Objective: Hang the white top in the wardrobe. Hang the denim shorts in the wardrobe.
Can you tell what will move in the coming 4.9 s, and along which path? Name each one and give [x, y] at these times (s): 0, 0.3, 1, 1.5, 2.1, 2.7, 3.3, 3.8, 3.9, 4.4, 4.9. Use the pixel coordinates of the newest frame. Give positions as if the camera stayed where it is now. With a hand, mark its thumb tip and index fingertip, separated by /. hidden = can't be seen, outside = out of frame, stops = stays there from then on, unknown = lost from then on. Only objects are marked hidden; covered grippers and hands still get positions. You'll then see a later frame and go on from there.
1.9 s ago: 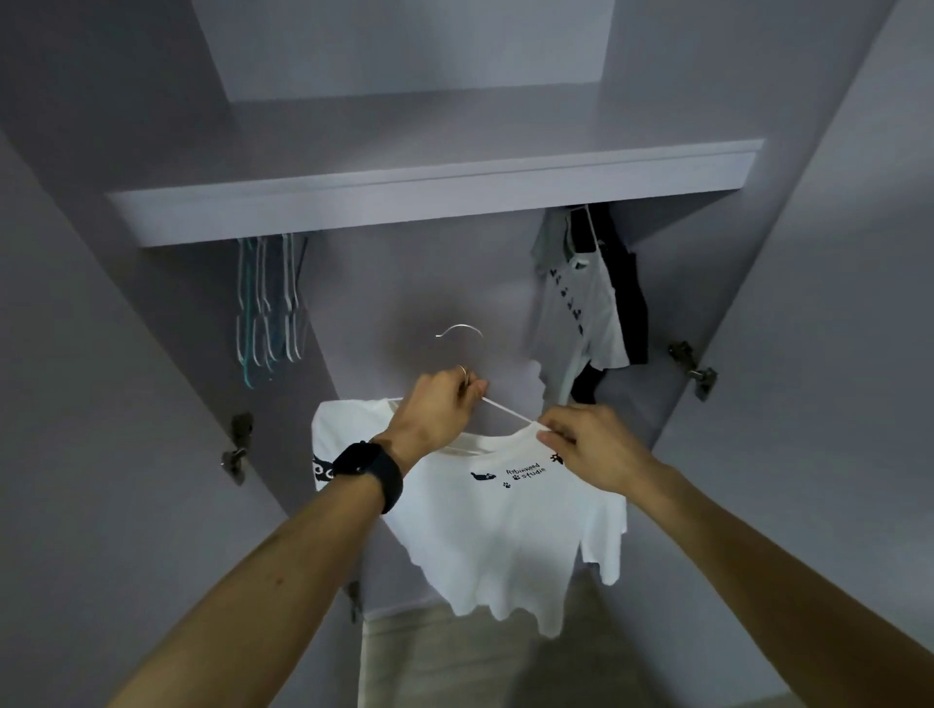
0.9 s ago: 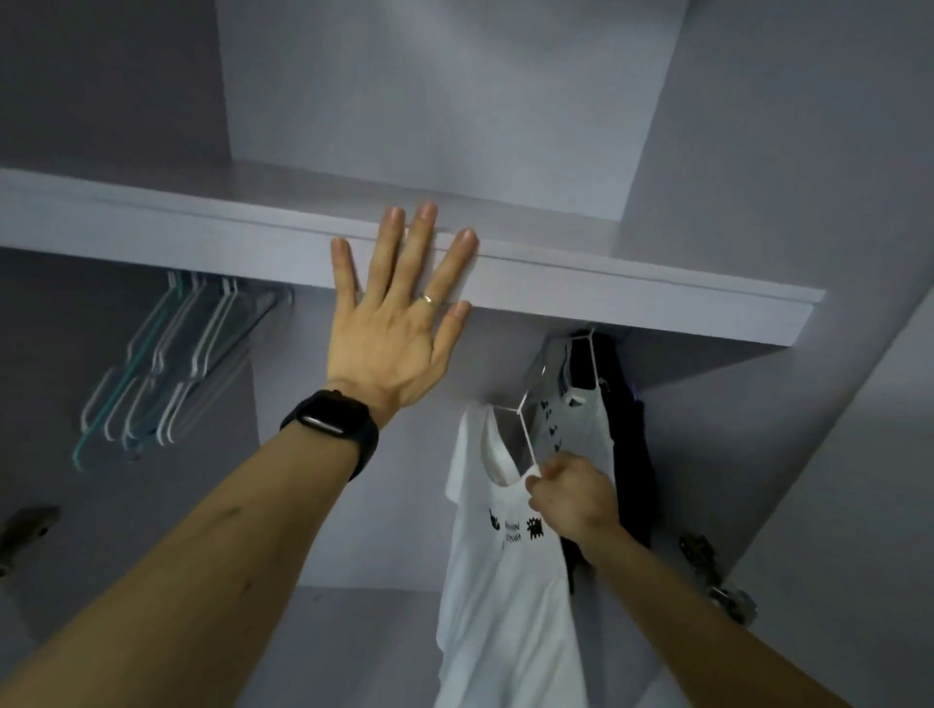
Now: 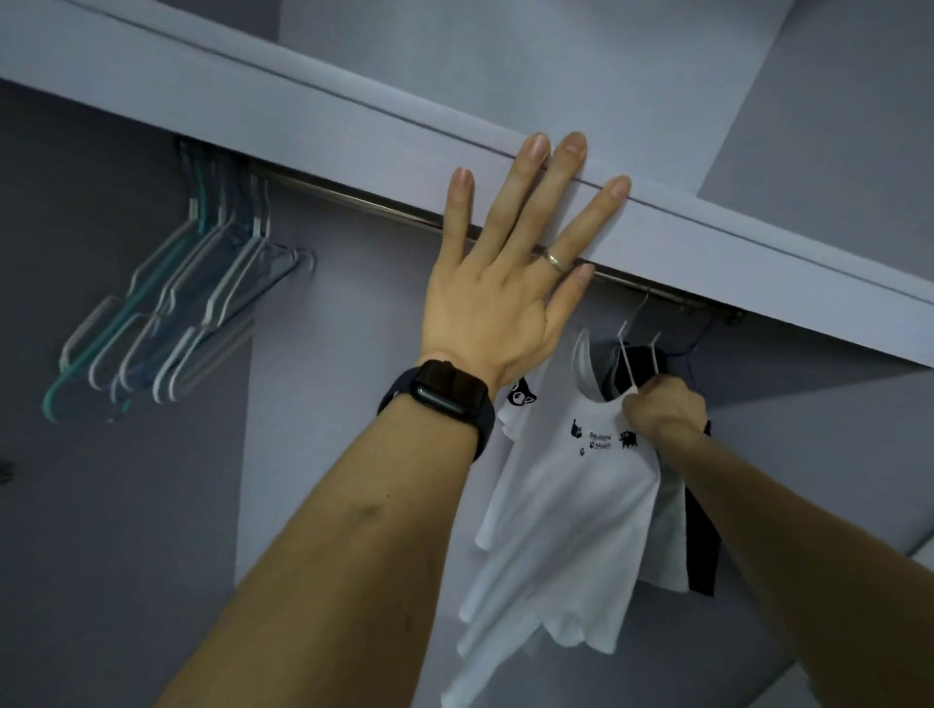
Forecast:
white printed T-shirt on a hanger: [569, 511] [594, 505] outside stops
left hand: [579, 258]/[604, 178] [570, 271]/[591, 181] outside unknown
right hand: [636, 401]/[639, 408] [649, 397]/[663, 392] outside unknown

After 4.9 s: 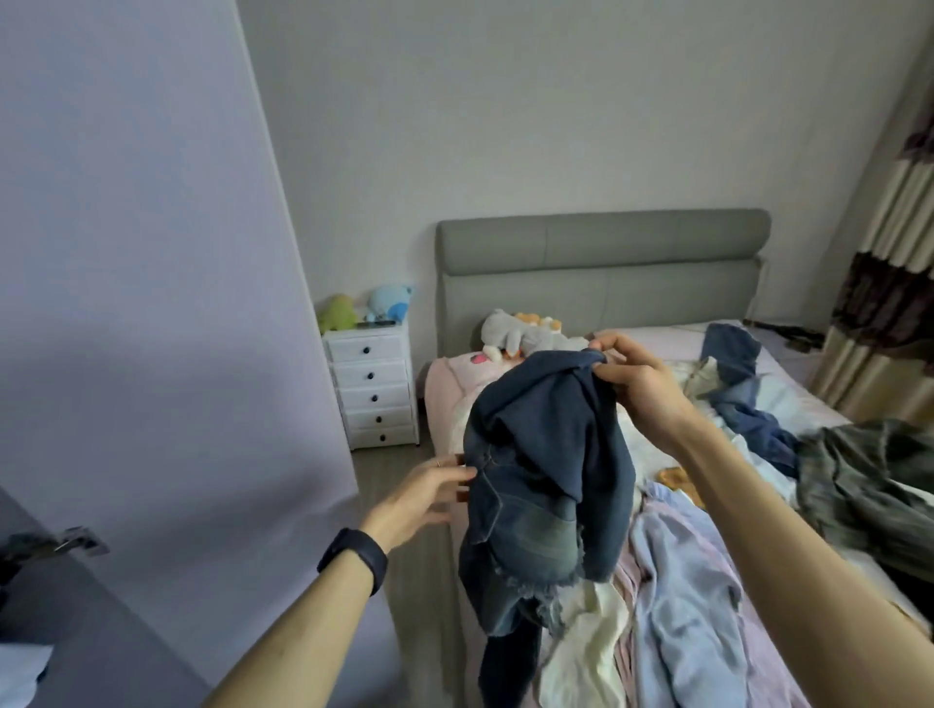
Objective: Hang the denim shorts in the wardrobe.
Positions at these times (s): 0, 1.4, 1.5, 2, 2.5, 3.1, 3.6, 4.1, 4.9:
frayed blue denim garment: [543, 482] [668, 561] [681, 577] [558, 564] [246, 682] outside outside outside outside
left hand: [481, 477]/[479, 466] [633, 568]/[623, 552] [620, 546]/[615, 551] [563, 412]/[557, 408] [67, 647]/[84, 614] outside outside outside outside
right hand: [593, 373]/[589, 356] [725, 482]/[710, 465] [749, 491]/[740, 475] [579, 510]/[602, 479] [253, 518]/[276, 490] outside outside outside outside

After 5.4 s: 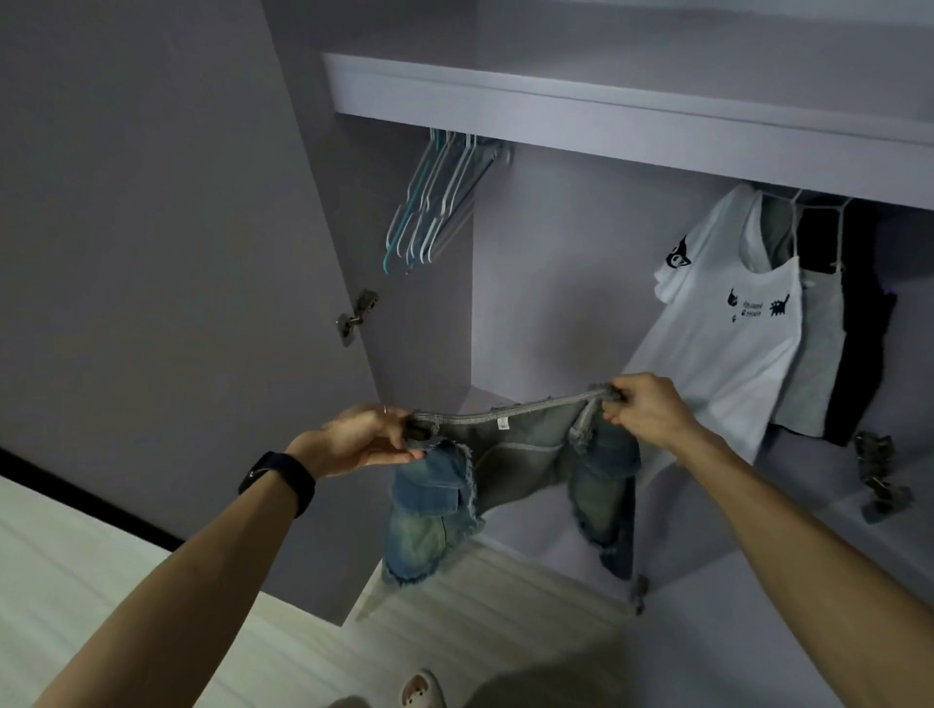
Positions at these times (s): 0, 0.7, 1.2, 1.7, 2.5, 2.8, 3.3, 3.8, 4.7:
frayed blue denim garment: [511, 467] [477, 453] [435, 497] [469, 479] [419, 400] [338, 379] [314, 386] [302, 385] [398, 504]
white wire hanger: hidden hidden hidden hidden hidden hidden [450, 198] [485, 187] [473, 379]
left hand: [401, 450]/[424, 439] [405, 419]/[387, 403] [399, 456]/[412, 440] [384, 421]/[373, 411] [289, 309]/[297, 268] [244, 237]/[268, 181] [281, 246]/[290, 194] [261, 246]/[277, 197] [414, 395]/[443, 384]
right hand: [603, 409]/[600, 410] [573, 399]/[585, 384] [543, 456]/[569, 442] [564, 450]/[562, 445] [490, 338]/[499, 330] [444, 275]/[450, 267] [438, 233]/[440, 238] [482, 208]/[488, 226] [555, 474]/[551, 521]

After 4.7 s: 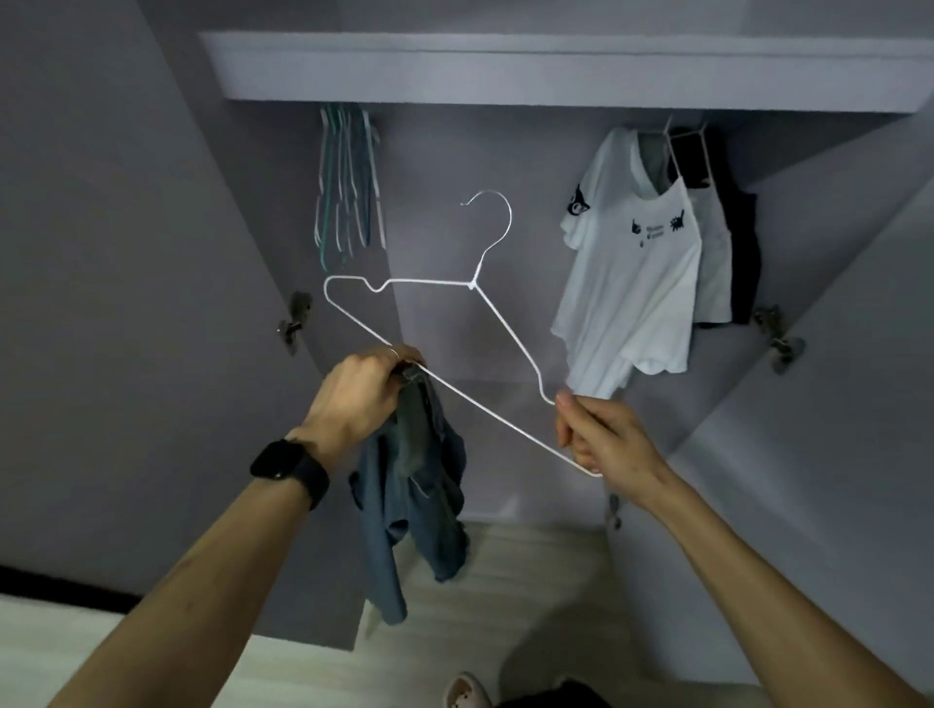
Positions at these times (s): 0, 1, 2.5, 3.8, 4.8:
frayed blue denim garment: [412, 482] [542, 460] [548, 411] [558, 363] [549, 300]
white wire hanger: [460, 336] [568, 368] [571, 324] [595, 403] [641, 176]
left hand: [397, 373]/[423, 355] [539, 367]/[550, 355] [509, 338]/[506, 353] [592, 346]/[574, 343] [579, 155]/[572, 146]
right hand: [561, 398]/[565, 444] [552, 394]/[583, 399] [589, 333]/[601, 346] [590, 337]/[582, 353] [600, 284]/[606, 273]

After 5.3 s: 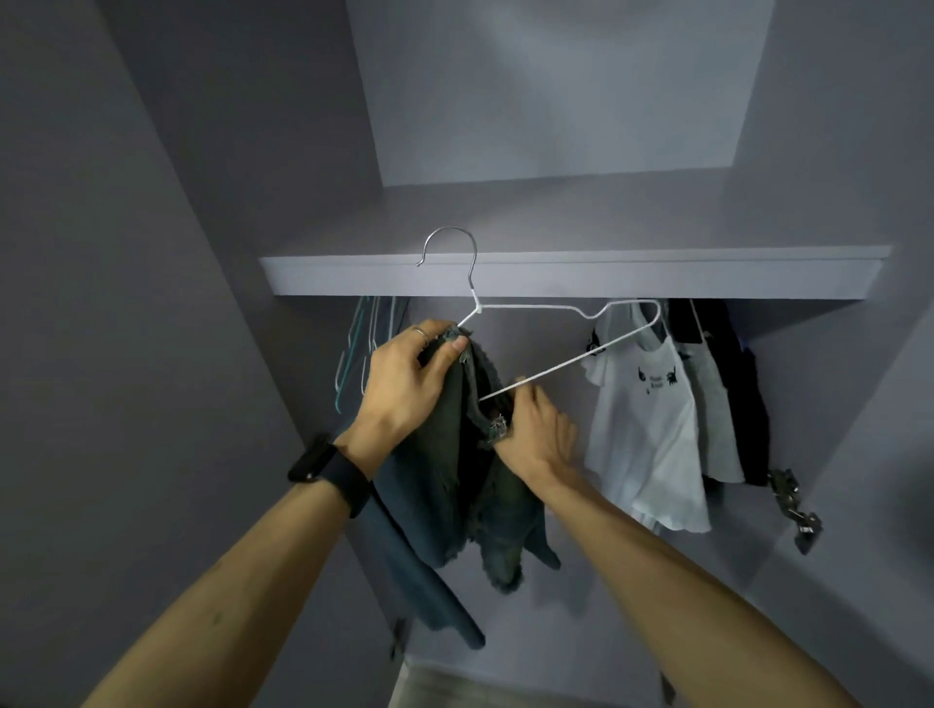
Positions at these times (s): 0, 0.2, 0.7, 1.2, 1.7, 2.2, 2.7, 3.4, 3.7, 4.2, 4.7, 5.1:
frayed blue denim garment: [452, 467] [432, 497] [454, 506] [455, 469] [431, 479] [451, 536] [466, 480] [453, 519] [463, 514] [429, 532] [443, 567] [425, 580]
white wire hanger: [504, 343] [452, 384] [439, 425] [434, 361] [437, 385] [409, 423] [458, 405] [430, 431] [440, 436] [438, 441] [442, 484] [423, 462]
left hand: [458, 338]/[459, 333] [403, 372]/[402, 360] [396, 410]/[389, 401] [415, 379]/[409, 374] [401, 396]/[405, 378] [413, 404]/[404, 395] [450, 394]/[452, 397] [409, 407]/[408, 415] [436, 420]/[436, 426] [429, 419]/[425, 429] [446, 474]/[435, 482] [431, 438]/[422, 461]
right hand: [488, 425]/[509, 397] [541, 426]/[553, 416] [544, 387]/[569, 405] [521, 493]/[534, 483] [479, 392]/[490, 393] [457, 412]/[467, 418] [494, 337]/[487, 334] [555, 429]/[545, 423] [506, 406]/[496, 401] [492, 436]/[508, 422] [468, 424]/[451, 419] [456, 535]/[455, 506]

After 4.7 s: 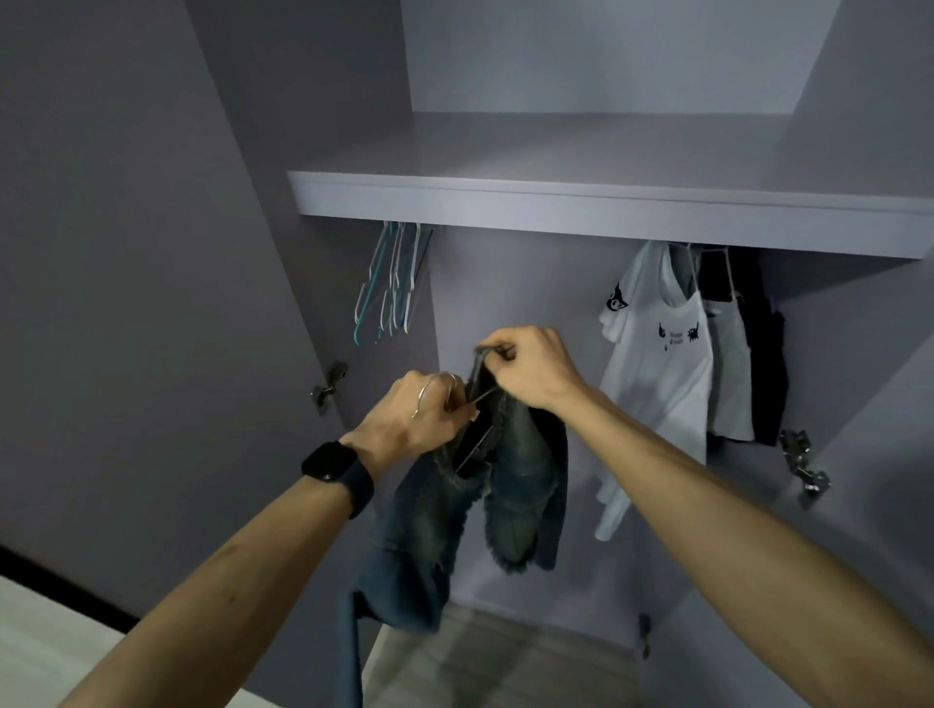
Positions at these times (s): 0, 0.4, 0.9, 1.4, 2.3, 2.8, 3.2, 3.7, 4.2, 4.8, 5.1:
frayed blue denim garment: [460, 489] [441, 500] [444, 531] [442, 492] [447, 504] [437, 506] [419, 502] [446, 497] [446, 472] [448, 492] [462, 499]
white wire hanger: [464, 413] [446, 391] [439, 413] [451, 405] [464, 411] [456, 412] [434, 421] [412, 416] [441, 403] [440, 408] [440, 414]
left hand: [469, 404]/[457, 411] [455, 368]/[444, 390] [446, 385]/[431, 407] [457, 379]/[443, 406] [486, 384]/[464, 408] [478, 386]/[455, 400] [464, 407]/[428, 406] [436, 401]/[430, 408] [464, 390]/[453, 400] [460, 399]/[449, 411] [465, 403]/[449, 416]
right hand: [494, 357]/[477, 352] [473, 463]/[473, 436] [456, 516]/[456, 506] [476, 388]/[489, 381] [496, 402]/[522, 390] [488, 407]/[496, 400] [535, 402]/[529, 369] [578, 413]/[562, 412] [602, 397]/[581, 398] [552, 406]/[542, 403] [547, 397]/[538, 395]

